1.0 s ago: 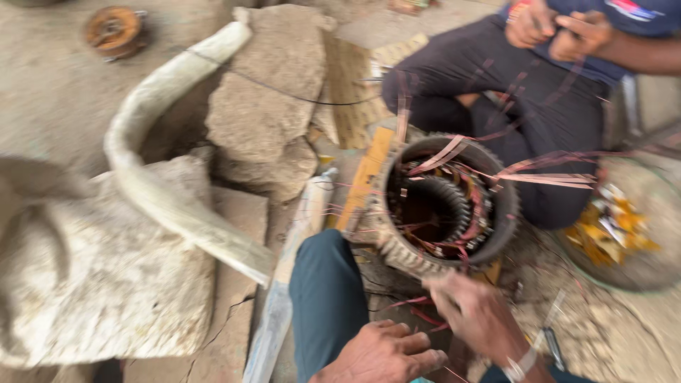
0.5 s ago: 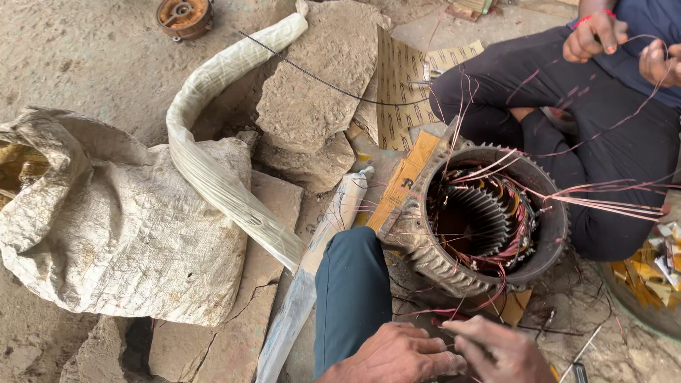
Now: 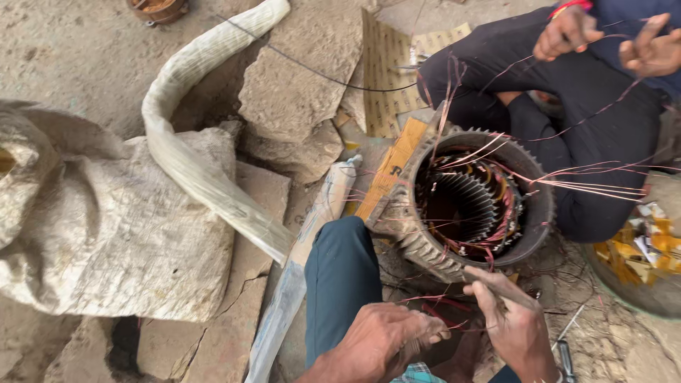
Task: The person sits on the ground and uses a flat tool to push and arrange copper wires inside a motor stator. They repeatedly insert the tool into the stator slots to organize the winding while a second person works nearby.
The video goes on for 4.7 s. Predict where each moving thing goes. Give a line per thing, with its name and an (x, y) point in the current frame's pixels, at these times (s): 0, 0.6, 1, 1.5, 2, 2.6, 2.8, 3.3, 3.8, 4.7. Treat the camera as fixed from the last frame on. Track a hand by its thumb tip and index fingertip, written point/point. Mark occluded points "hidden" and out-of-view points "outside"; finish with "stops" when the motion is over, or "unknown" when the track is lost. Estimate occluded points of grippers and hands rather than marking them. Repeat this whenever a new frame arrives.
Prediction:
flat metal scraping blade: (505, 292) (484, 283) (482, 286) (488, 289) (472, 286) (437, 327) (465, 283) (457, 313) (454, 314) (440, 363)
thin copper lead wire: (431, 301) (429, 297) (423, 298) (408, 296) (401, 297) (410, 296) (410, 296) (405, 300) (410, 302) (417, 311)
left hand: (412, 348)/(436, 327) (412, 335)/(421, 324) (414, 324)/(420, 317) (375, 289)/(389, 293) (370, 296)/(383, 299) (392, 306)/(402, 308) (393, 308)/(403, 311) (386, 303)/(402, 322) (405, 329)/(410, 332) (428, 357)/(411, 357)
right hand: (476, 302)/(468, 287) (454, 286)/(449, 273) (452, 287)/(448, 272) (464, 283)/(460, 272) (443, 285)/(442, 268) (421, 307)/(414, 289) (442, 282)/(436, 268) (439, 306)/(433, 292) (436, 307)/(430, 292) (435, 315)/(429, 296)

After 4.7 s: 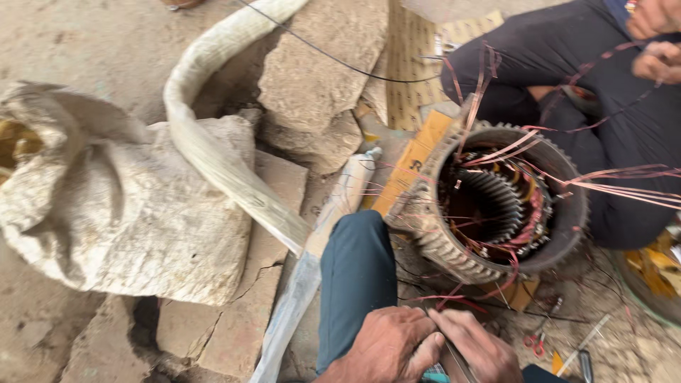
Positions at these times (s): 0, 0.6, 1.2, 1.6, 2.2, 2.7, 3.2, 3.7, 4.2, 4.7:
flat metal scraping blade: (453, 353) (504, 274) (453, 341) (447, 334) (538, 311) (498, 273) (491, 283) (483, 298) (444, 329) (512, 301)
thin copper lead wire: (431, 299) (435, 299) (445, 299) (430, 284) (454, 316) (478, 311) (470, 306) (454, 297) (437, 281) (452, 305)
left hand: (440, 346)/(422, 345) (441, 353)/(424, 351) (418, 317)/(415, 344) (381, 301)/(383, 334) (424, 316)/(406, 341) outside/(466, 375) (489, 382)/(457, 372) (457, 359)/(426, 361) (392, 299)/(395, 335) (449, 333)/(428, 342)
right hand: (449, 304)/(444, 285) (474, 286)/(470, 274) (454, 307)/(446, 283) (442, 301)/(435, 283) (508, 304)/(507, 285) (488, 277)/(484, 265) (473, 289)/(468, 275) (471, 290)/(467, 279) (444, 293)/(440, 276) (481, 297)/(477, 281)

